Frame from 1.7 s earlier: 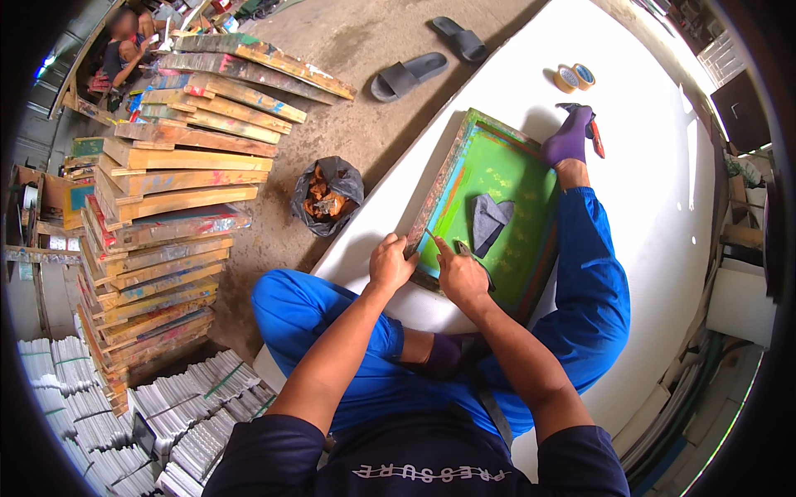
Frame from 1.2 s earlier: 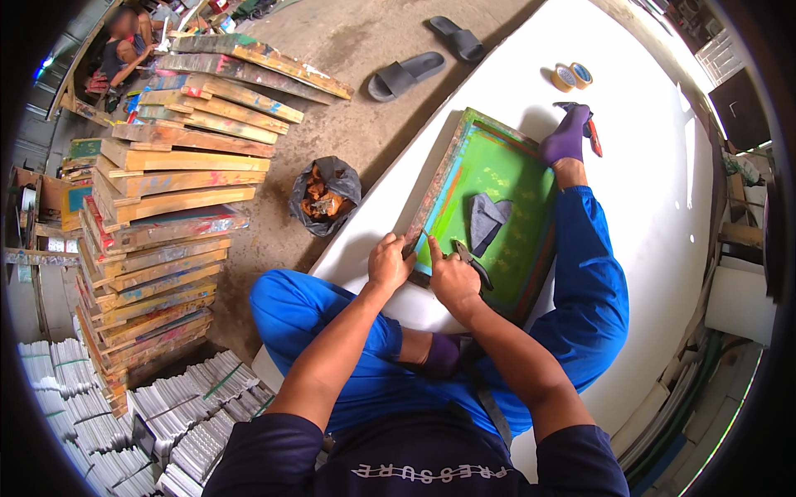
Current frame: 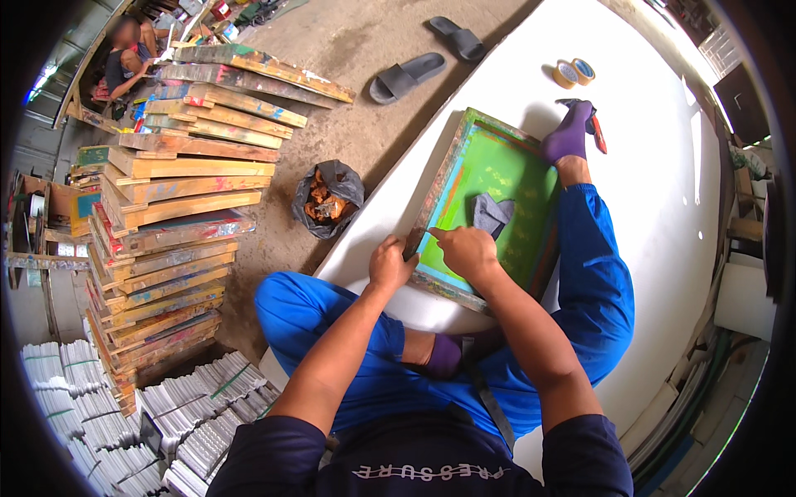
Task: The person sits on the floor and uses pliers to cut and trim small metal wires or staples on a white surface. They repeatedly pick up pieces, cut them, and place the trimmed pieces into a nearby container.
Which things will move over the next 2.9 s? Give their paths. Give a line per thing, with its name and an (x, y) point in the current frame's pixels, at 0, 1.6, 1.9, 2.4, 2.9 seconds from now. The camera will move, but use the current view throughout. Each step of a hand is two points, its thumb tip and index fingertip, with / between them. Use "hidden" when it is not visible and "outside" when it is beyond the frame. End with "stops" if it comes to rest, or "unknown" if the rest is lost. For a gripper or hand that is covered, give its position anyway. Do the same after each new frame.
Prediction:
right hand: (445, 244)/(435, 231) (444, 264)/(438, 244) (445, 270)/(436, 246) (434, 260)/(433, 243) (436, 261)/(432, 242)

